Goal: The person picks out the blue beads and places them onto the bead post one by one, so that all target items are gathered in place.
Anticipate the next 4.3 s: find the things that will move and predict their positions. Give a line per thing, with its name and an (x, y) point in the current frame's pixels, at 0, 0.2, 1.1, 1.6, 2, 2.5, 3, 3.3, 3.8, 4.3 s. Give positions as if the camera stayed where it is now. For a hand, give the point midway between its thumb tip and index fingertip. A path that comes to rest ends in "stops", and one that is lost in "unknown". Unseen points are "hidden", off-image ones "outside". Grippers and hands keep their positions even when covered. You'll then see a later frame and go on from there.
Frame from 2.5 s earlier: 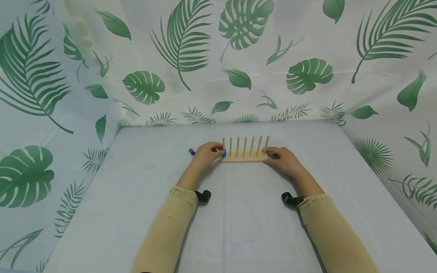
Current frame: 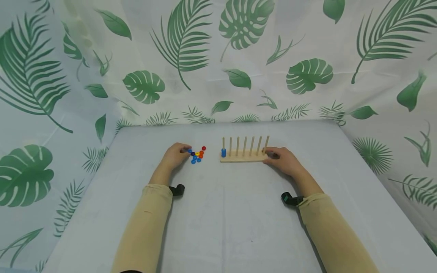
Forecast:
blue bead: (190, 151) (189, 151) (196, 141) (205, 136) (216, 135) (223, 137) (224, 143) (224, 147) stops
left hand: (198, 151) (198, 151) (205, 141) (214, 136) (224, 135) (231, 137) (232, 143) (231, 146) stops

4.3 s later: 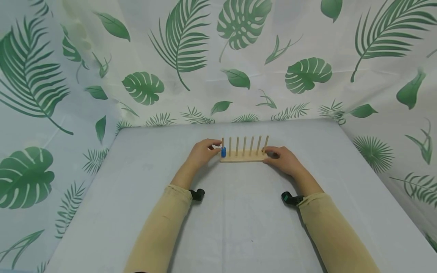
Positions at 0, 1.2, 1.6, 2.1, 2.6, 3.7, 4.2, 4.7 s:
blue bead: (193, 162) (193, 162) (193, 162) (193, 161) (193, 161) (210, 141) (216, 137) (220, 137)
left hand: (229, 146) (200, 157) (200, 161) (200, 161) (200, 159) (217, 141) (223, 138) (228, 137)

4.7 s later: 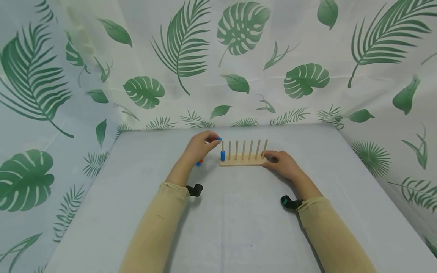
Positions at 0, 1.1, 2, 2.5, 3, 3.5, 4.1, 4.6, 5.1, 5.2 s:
blue bead: (220, 140) (223, 149) stops
blue bead: (194, 161) (194, 161) (194, 161) (194, 161) (194, 161) (194, 162) (193, 162) (193, 158) (199, 149) (202, 148)
left hand: (227, 140) (230, 149) (223, 150) (205, 152) (201, 160) (202, 162) (202, 163) (202, 157) (208, 150) (210, 148)

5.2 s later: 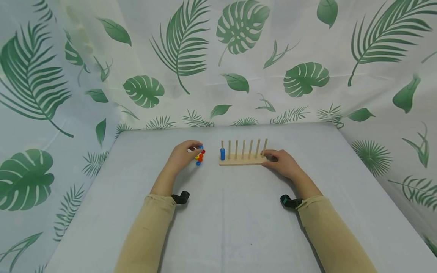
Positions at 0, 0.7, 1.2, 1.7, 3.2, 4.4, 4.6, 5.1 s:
blue bead: (201, 147) (217, 138) (222, 140) (223, 147) stops
left hand: (210, 148) (226, 139) (231, 140) (231, 145) (204, 156) (206, 163) stops

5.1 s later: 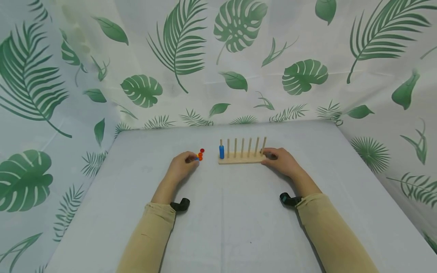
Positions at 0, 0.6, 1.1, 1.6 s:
blue bead: (197, 159) (205, 145) (215, 137) (221, 140)
left hand: (205, 160) (214, 145) (224, 138) (229, 140)

